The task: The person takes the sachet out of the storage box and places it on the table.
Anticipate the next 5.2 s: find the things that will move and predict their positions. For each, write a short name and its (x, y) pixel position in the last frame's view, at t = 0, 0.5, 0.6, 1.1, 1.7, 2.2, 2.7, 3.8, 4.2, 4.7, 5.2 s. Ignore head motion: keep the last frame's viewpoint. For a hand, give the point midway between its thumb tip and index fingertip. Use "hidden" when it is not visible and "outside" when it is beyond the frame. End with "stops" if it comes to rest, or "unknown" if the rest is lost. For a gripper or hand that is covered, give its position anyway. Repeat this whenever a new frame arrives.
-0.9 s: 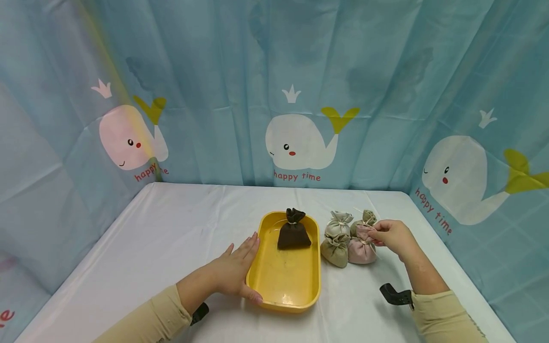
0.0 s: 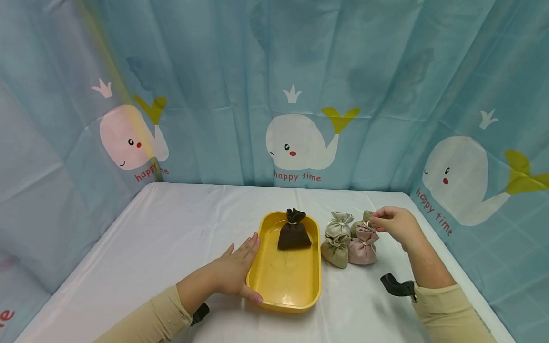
dark brown fabric sachet: (294, 233) (294, 233) (294, 233) (294, 233) (294, 233) (294, 234) (294, 234) (302, 225) (309, 224) (332, 230) (351, 244)
right hand: (367, 218) (340, 211) (334, 210) (308, 208) (297, 211) (297, 217) (297, 217) (308, 208) (318, 207) (345, 212) (364, 228)

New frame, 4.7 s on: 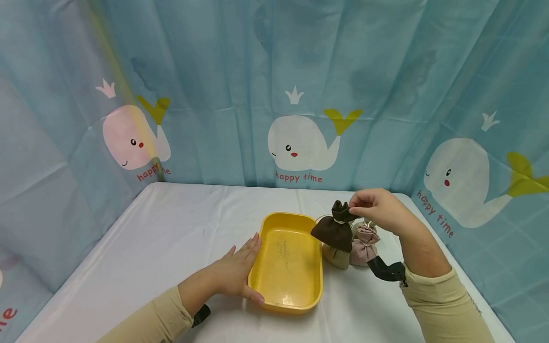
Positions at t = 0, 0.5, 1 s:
dark brown fabric sachet: (334, 231) (353, 245) (355, 267)
right hand: (346, 212) (366, 228) (366, 250)

